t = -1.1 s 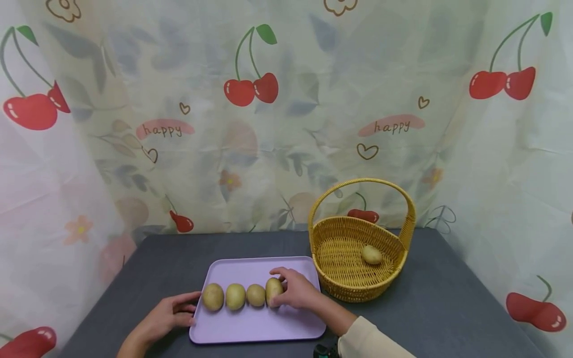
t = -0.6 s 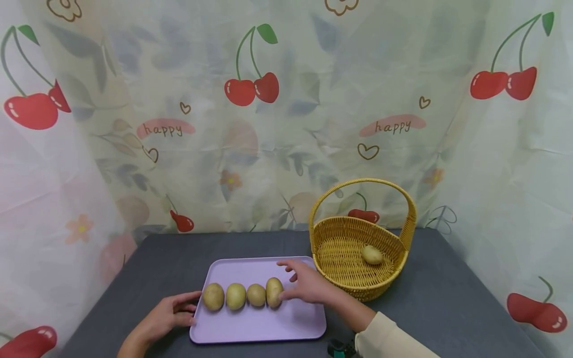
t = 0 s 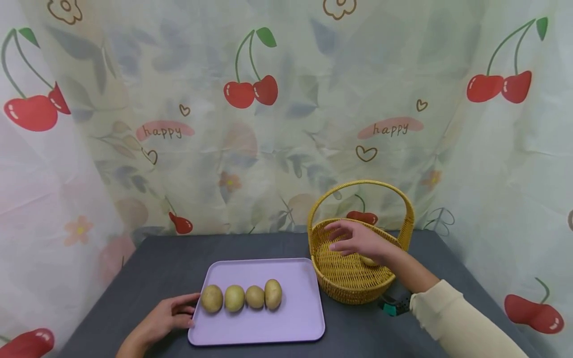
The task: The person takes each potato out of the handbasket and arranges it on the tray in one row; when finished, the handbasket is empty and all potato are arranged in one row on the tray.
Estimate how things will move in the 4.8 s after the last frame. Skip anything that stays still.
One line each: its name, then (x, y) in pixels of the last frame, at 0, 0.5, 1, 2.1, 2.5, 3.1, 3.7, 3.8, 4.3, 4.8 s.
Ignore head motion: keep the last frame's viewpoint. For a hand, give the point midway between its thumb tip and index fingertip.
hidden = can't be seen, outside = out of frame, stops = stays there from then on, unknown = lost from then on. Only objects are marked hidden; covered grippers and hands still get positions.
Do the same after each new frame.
round yellowish potato: (370, 260) (370, 260) (370, 260) (357, 251) (347, 245) (320, 253) (287, 270) (286, 273) (293, 285) (294, 291)
right hand: (326, 236) (345, 226) (351, 243) (347, 250) (338, 242) (313, 250) (280, 266) (279, 269) (285, 280) (286, 285)

